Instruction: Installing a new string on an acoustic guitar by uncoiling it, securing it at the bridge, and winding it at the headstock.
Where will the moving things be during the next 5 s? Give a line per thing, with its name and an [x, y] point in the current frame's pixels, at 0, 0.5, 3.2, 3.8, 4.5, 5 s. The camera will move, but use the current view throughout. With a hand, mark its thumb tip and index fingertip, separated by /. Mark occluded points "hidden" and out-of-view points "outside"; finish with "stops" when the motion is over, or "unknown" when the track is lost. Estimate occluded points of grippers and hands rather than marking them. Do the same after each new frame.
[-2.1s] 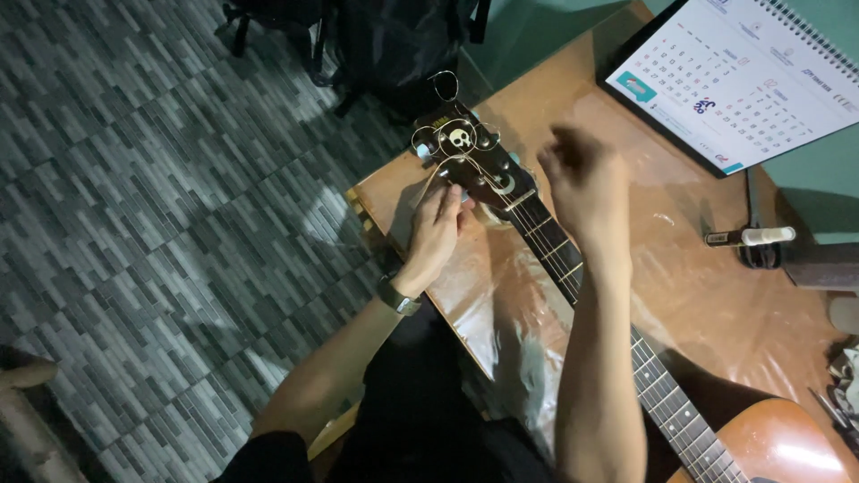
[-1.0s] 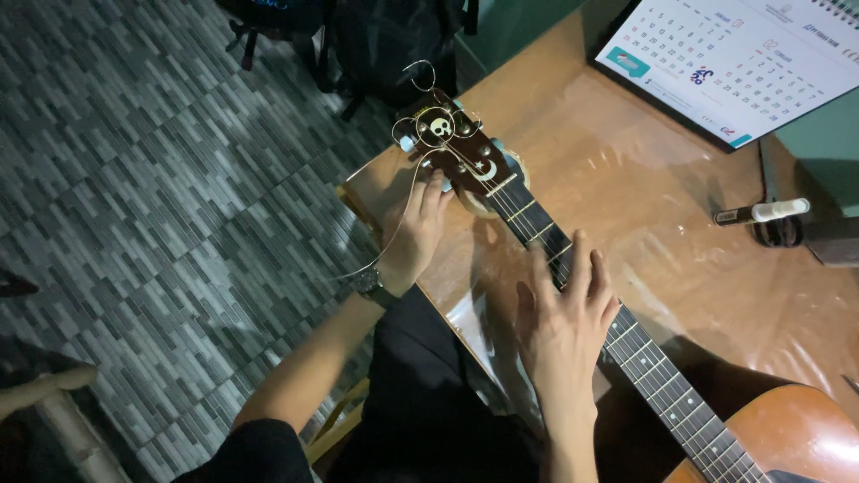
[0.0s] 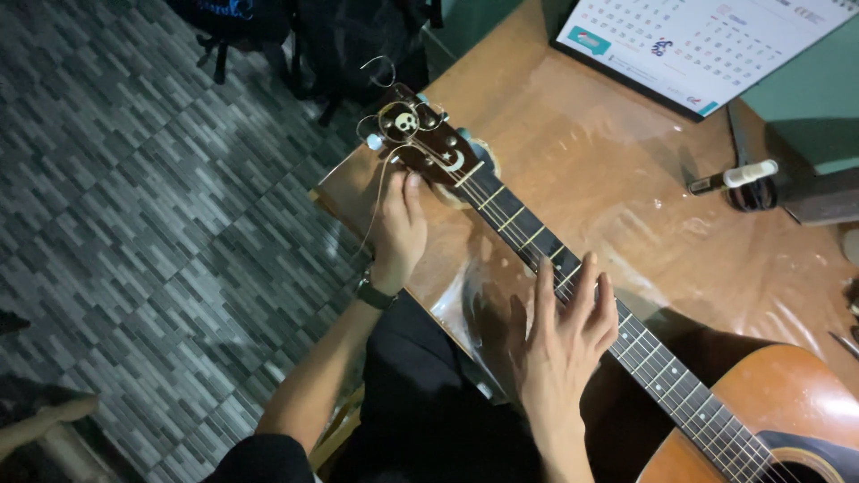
bronze guitar string: [381, 181] [381, 168] [381, 168] [381, 168] [381, 168] [401, 169]
chrome tuning peg: [412, 174] [407, 168] hidden hidden [471, 192] [426, 178]
right hand: [521, 297]/[547, 266] [549, 323]/[569, 295] outside outside [750, 478]/[742, 451] [629, 419]/[666, 378]

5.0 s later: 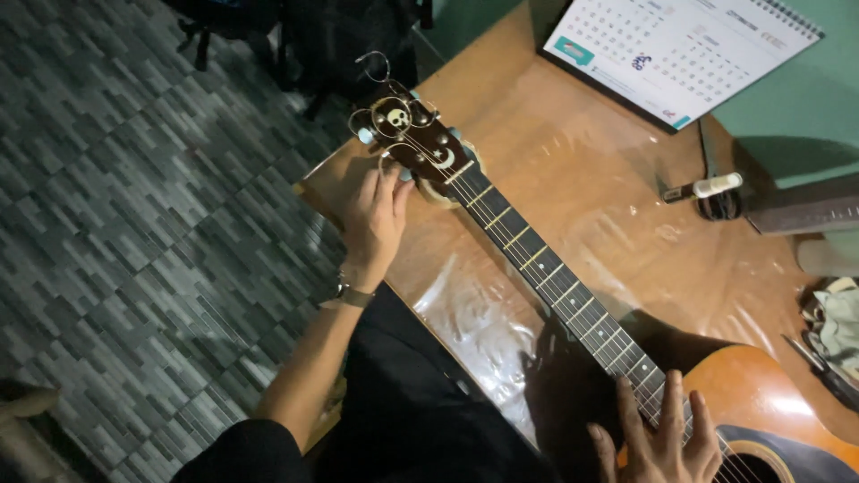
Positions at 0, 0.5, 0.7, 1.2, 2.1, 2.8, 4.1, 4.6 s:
bronze guitar string: [381, 164] [383, 182] [381, 183] [392, 158] [410, 159] [412, 171] [397, 166] [413, 152]
left hand: [409, 180]/[401, 166] [409, 183]/[402, 174] [405, 181]/[400, 185] [385, 179]/[374, 155] [377, 161]/[390, 155] [372, 151]/[372, 145] [372, 154]/[370, 149] [376, 149]/[376, 153]
right hand: [589, 416]/[626, 378] [549, 372]/[577, 326] [543, 363]/[571, 314] [487, 309]/[490, 287] [430, 84]/[410, 107] [404, 146]/[390, 141] [391, 148]/[383, 158] [407, 141]/[405, 130]

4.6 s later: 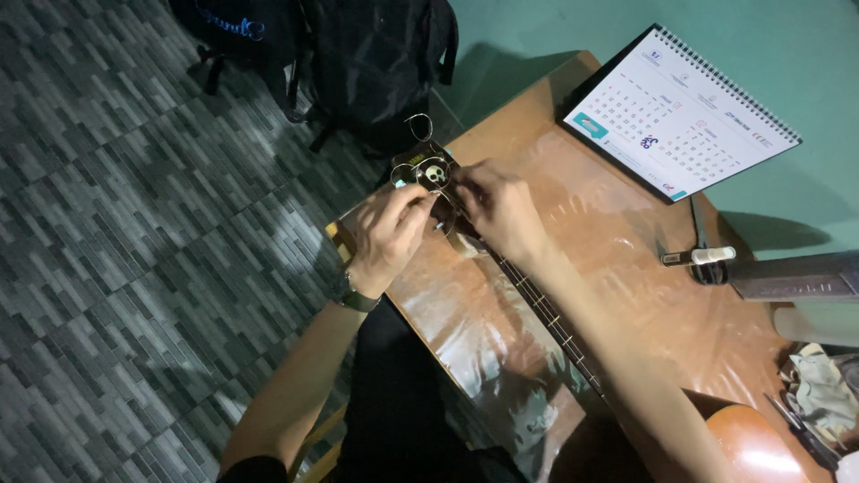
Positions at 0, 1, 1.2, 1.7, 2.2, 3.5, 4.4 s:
bronze guitar string: [444, 199] [441, 215] [444, 219] [441, 220] stops
left hand: [430, 200]/[428, 203] [389, 252]/[386, 262] [368, 257]/[362, 268] [366, 244]/[359, 255] [371, 250]/[364, 259] [385, 257]/[378, 269] [381, 281]/[373, 288]
right hand: [454, 193]/[452, 183] [457, 195]/[445, 192] [445, 195]/[438, 188] [463, 217]/[465, 214] [468, 218]/[472, 217] [474, 248]/[468, 243] [425, 230]/[414, 229]

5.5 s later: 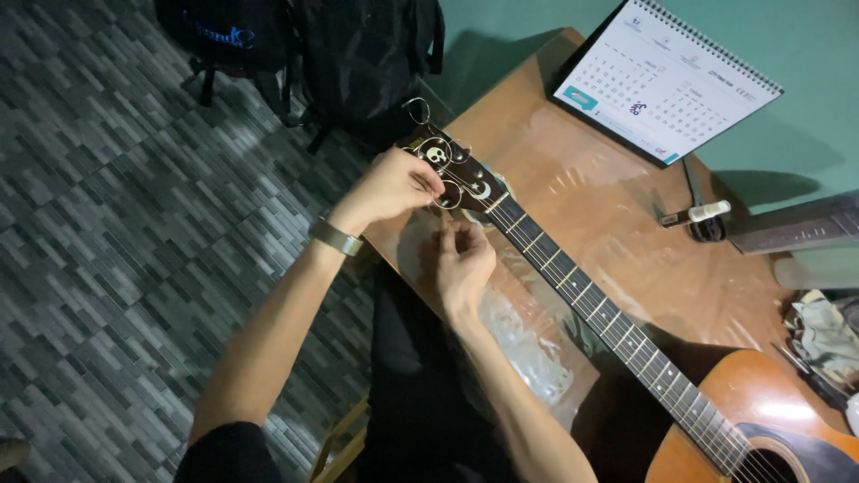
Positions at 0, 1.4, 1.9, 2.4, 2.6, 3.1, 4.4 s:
bronze guitar string: [447, 199] [461, 183] [453, 172] [443, 176] [452, 174] [452, 186] [445, 170]
left hand: [434, 200]/[445, 187] [445, 181]/[434, 183] [442, 167]/[442, 166] [439, 162]/[436, 169] [437, 161]/[438, 169] [448, 187]/[451, 181] [434, 164]/[439, 161]
right hand: [444, 227]/[440, 231] [465, 218]/[464, 199] [467, 176]/[464, 166] [449, 165]/[454, 161] [460, 158]/[457, 150] [464, 190]/[458, 182] [461, 178]/[463, 163]

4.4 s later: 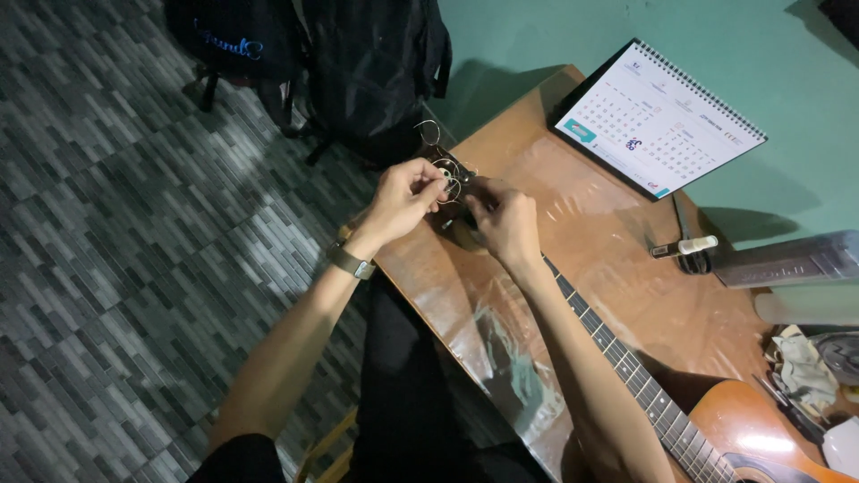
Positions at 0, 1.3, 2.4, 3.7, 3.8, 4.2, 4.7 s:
left hand: [440, 184]/[445, 181] [447, 192]/[451, 174] [448, 187]/[454, 183] [458, 193]/[462, 191] [458, 192]/[464, 190] [467, 196]/[469, 196] [464, 200]/[465, 196]
right hand: [466, 199]/[468, 185] [451, 191]/[450, 185] [478, 205]/[472, 199] [457, 193]/[458, 187] [458, 193]/[459, 187] [462, 194]/[462, 190] [466, 195]/[466, 185]

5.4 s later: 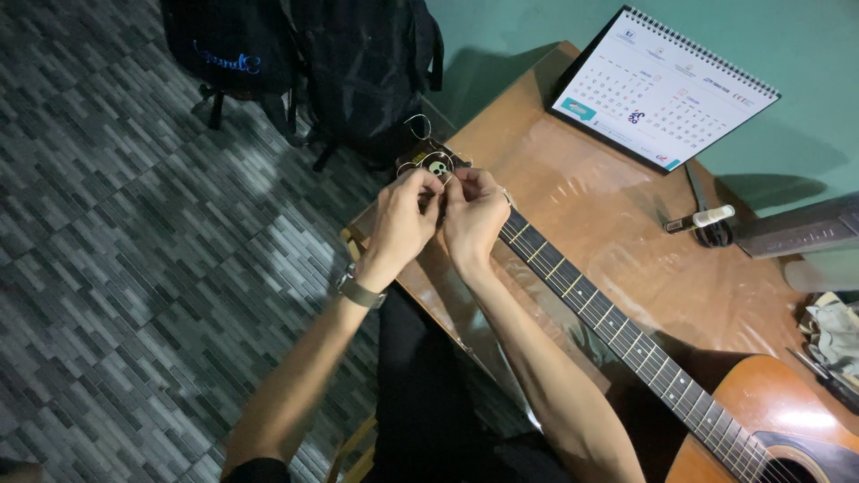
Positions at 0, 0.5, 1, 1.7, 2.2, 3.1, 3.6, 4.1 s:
bronze guitar string: [444, 188] [448, 192] [450, 184] [453, 206] [456, 204] [449, 202] [449, 202] [470, 198]
left hand: [438, 197]/[441, 189] [441, 192]/[439, 190] [448, 186]/[442, 183] [449, 207]/[437, 194] [449, 200]/[454, 181] [442, 188]/[445, 197] [436, 191]/[431, 183] [468, 201]/[472, 192]
right hand: [448, 178]/[451, 173] [455, 186]/[457, 175] [457, 185]/[450, 176] [456, 198]/[455, 182] [462, 196]/[458, 182] [452, 200]/[449, 189] [478, 187]/[472, 181] [532, 230]/[528, 222]

